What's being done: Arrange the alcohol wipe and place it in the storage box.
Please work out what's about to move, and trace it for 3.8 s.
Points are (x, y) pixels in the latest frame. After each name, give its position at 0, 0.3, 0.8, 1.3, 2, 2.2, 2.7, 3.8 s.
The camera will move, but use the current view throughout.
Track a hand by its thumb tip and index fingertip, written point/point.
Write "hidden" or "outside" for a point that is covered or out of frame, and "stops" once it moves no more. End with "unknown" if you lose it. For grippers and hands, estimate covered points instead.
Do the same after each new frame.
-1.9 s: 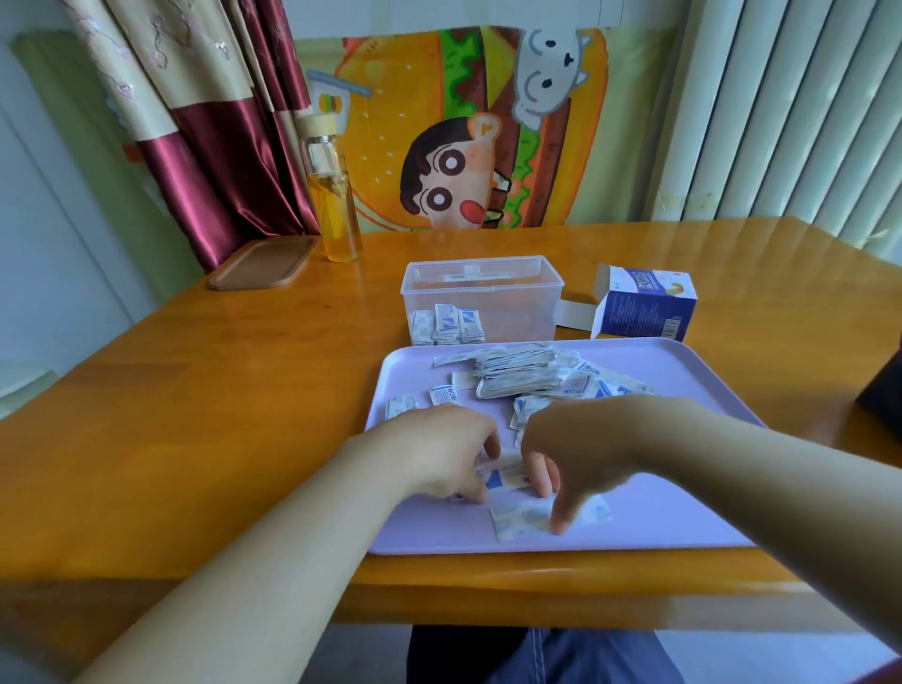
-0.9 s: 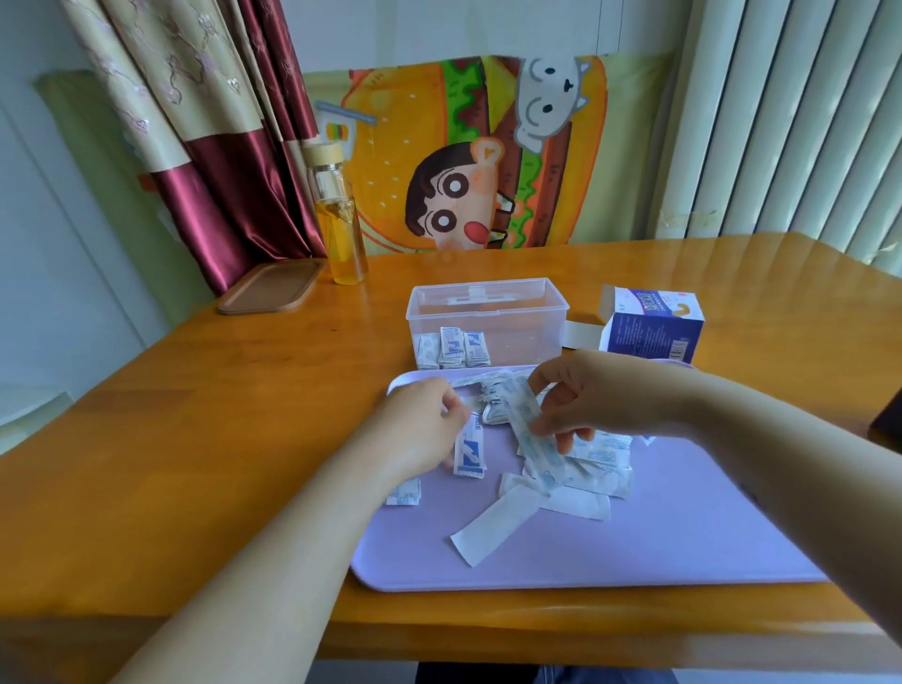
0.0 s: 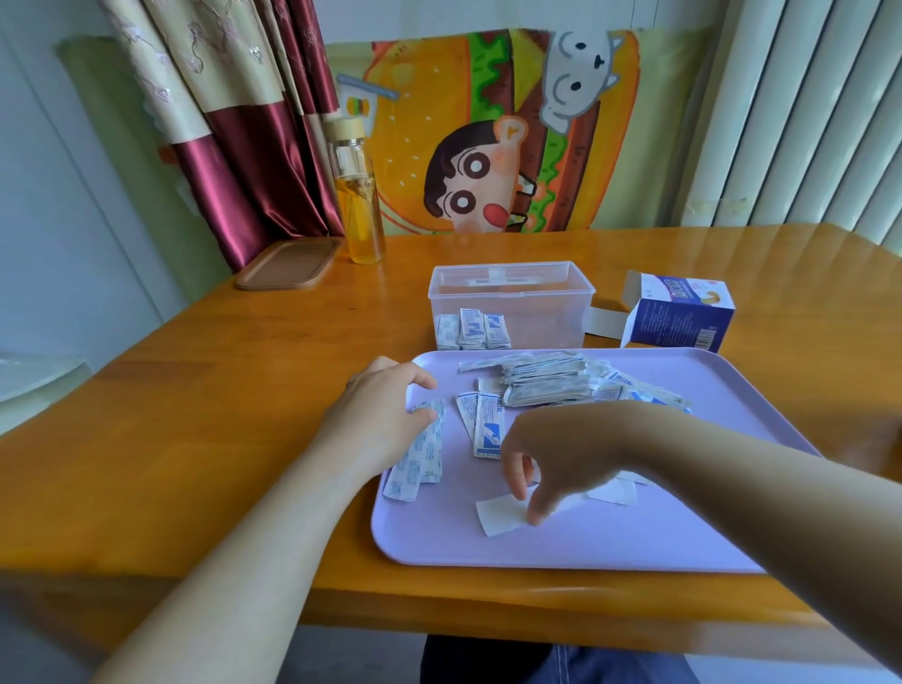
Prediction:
small stack of blue-and-white alcohol wipes: (486, 424) (486, 424) (486, 424) (486, 424) (473, 420) (473, 422) (468, 412) (427, 313)
white-backed patterned wipe packet: (521, 509) (535, 506) (453, 391) (423, 441) stops
left hand: (433, 402)/(433, 375) (439, 396)/(443, 373) (450, 381)/(455, 357) (428, 438)/(404, 374) (427, 431)/(405, 387) (429, 418)/(411, 379) (439, 399)/(427, 367) (432, 342)/(442, 324)
right hand: (518, 520)/(506, 499) (522, 516)/(508, 498) (497, 363)/(468, 371) (432, 430)/(421, 380) (477, 406)/(468, 379) (485, 431)/(454, 386) (485, 404)/(480, 390) (562, 333)/(542, 337)

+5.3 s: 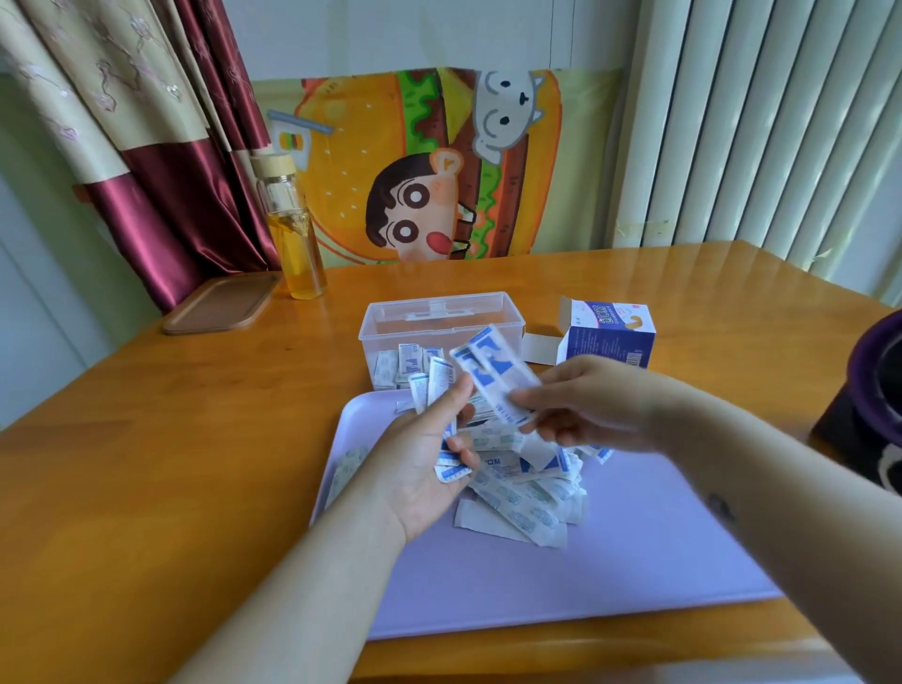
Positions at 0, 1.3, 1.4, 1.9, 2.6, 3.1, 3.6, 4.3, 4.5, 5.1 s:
small stack of blue-and-white alcohol wipes: (443, 412) (419, 323) (410, 282) (438, 267) (434, 351) (432, 354) (432, 362) stops
thick stack of blue-and-white alcohol wipes: hidden hidden hidden hidden hidden hidden hidden hidden (522, 467) (591, 422)
left hand: (477, 379)/(484, 381) (447, 323)/(461, 330) (422, 287)/(437, 292) (435, 281)/(437, 282) (396, 341)/(412, 354) (406, 348)/(418, 353) (408, 300)/(435, 305) (501, 503)/(510, 479) (471, 501)/(477, 495) (559, 465)/(555, 482)
right hand: (508, 404)/(517, 422) (433, 294)/(422, 295) (427, 259)/(419, 257) (440, 273)/(440, 274) (441, 346)/(450, 340) (436, 346)/(446, 339) (454, 305)/(452, 309) (535, 475)/(537, 442) (548, 455)/(550, 436) (629, 405)/(611, 403)

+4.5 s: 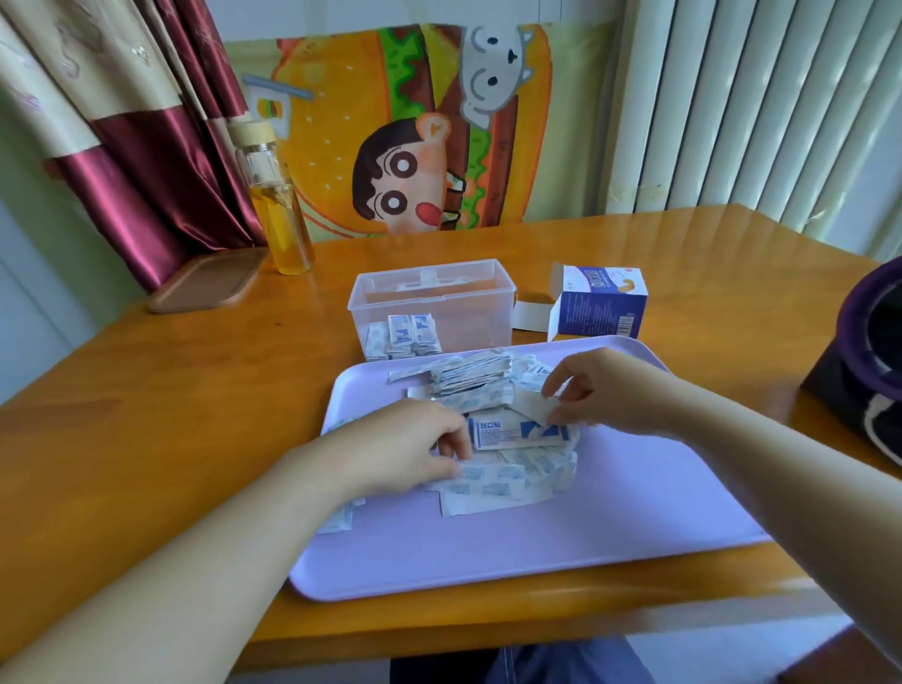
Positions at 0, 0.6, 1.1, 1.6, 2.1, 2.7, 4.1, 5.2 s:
thick stack of blue-and-white alcohol wipes: (516, 430) (583, 382) (508, 401) (530, 420) (560, 397) (563, 409) (352, 388) (440, 365)
bunch of mixed wipe packets: (468, 374) (468, 374) (468, 374) (468, 374) (468, 374) (468, 374) (458, 393) (474, 354)
left hand: (465, 463)/(471, 458) (551, 424)/(548, 441) (511, 382)/(536, 369) (489, 401)/(527, 406) (478, 396)/(512, 395) (382, 432)/(435, 427) (367, 367)/(390, 344) (466, 355)/(484, 357)
right hand: (541, 417)/(542, 398) (620, 364)/(603, 362) (540, 422)/(543, 420) (551, 386)/(549, 402) (579, 368)/(576, 361) (569, 375)/(560, 369) (463, 403)/(455, 368) (456, 369)/(461, 372)

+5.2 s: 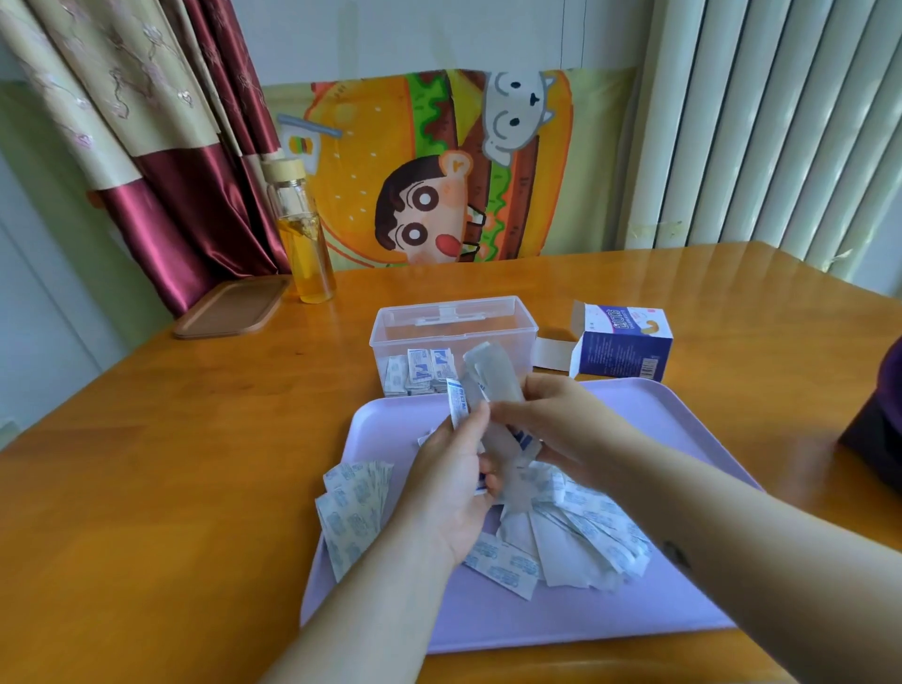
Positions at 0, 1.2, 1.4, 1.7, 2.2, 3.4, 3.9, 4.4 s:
thick stack of blue-and-white alcohol wipes: (462, 409) (442, 441) (444, 441) (431, 431) (396, 435) (426, 421) (437, 424) (443, 434)
bunch of mixed wipe packets: (496, 398) (501, 403) (504, 402) (485, 406) (512, 406) (519, 379) (494, 417) (522, 405)
left hand: (489, 401)/(507, 402) (474, 410)/(486, 404) (463, 403)/(480, 399) (446, 368)/(477, 399) (418, 398)/(410, 401) (464, 411)/(465, 395) (479, 411)/(485, 402) (478, 428)/(479, 417)
right hand: (478, 413)/(483, 417) (470, 412)/(479, 422) (472, 406)/(489, 422) (452, 415)/(465, 428) (493, 398)/(481, 404) (502, 391)/(510, 395) (505, 399)/(488, 405) (529, 418)/(519, 405)

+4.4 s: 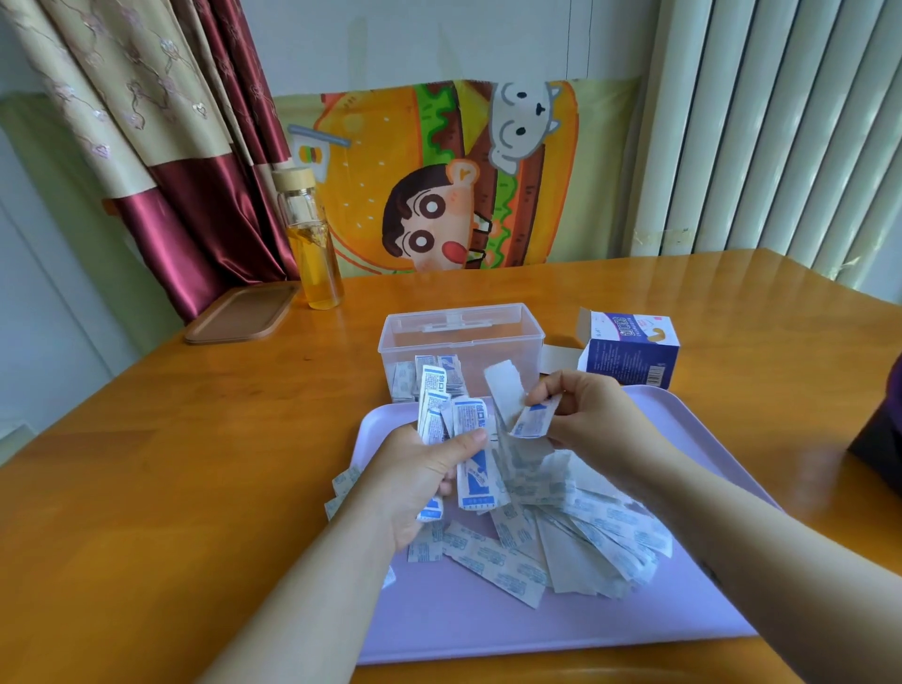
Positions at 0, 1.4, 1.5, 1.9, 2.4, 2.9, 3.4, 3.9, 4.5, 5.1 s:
thick stack of blue-and-white alcohol wipes: (451, 440) (448, 438) (448, 441) (437, 450) (469, 469) (495, 462) (457, 427) (473, 432) (473, 430) (528, 415)
bunch of mixed wipe packets: (530, 412) (549, 422) (546, 424) (508, 436) hidden hidden hidden hidden hidden hidden
bunch of blue-printed wipe packets: hidden hidden hidden hidden hidden hidden (631, 475) (624, 464) (623, 455) (569, 418)
left hand: (486, 434)/(487, 423) (486, 426)/(487, 432) (480, 424)/(482, 427) (453, 423)/(462, 420) (495, 419)/(530, 421) (526, 456)/(549, 454) (489, 400)/(496, 405) (512, 415)/(517, 411) (510, 416)/(518, 410) (577, 413)/(578, 414)
right hand: (536, 425)/(527, 412) (517, 425)/(541, 415) (523, 422)/(539, 413) (527, 412)/(498, 420) (464, 452)/(475, 417) (482, 536)/(439, 370) (619, 443)/(626, 455) (613, 472)/(620, 461) (618, 468)/(640, 468) (561, 439)/(542, 425)

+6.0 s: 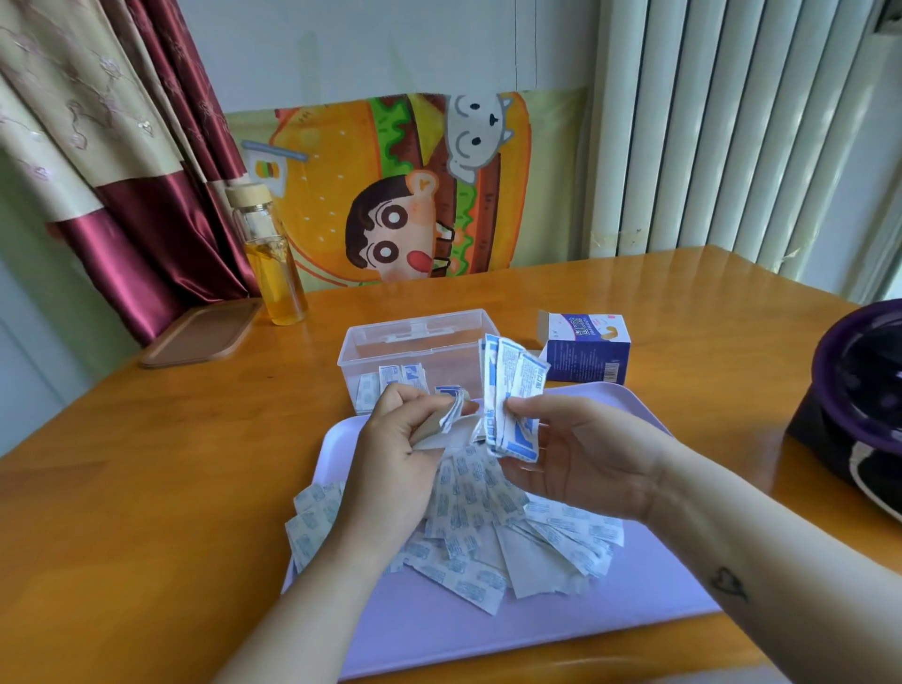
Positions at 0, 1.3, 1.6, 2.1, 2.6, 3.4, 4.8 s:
thick stack of blue-and-white alcohol wipes: (448, 412) (458, 432) (439, 448) (455, 473) (470, 467) (431, 466) (428, 460)
bunch of blue-printed wipe packets: (512, 398) (474, 406) hidden hidden hidden hidden hidden
left hand: (455, 424)/(475, 402) (421, 390)/(502, 386) (458, 412)/(490, 403) (492, 456)/(506, 451) (501, 451)/(519, 438) (448, 419)/(467, 414) (453, 440)/(464, 423)
right hand: (503, 413)/(475, 409) (460, 413)/(449, 412) (425, 463)/(441, 392) (468, 577)/(396, 409) (447, 573)/(415, 416) (558, 453)/(565, 432) (493, 400)/(468, 403)

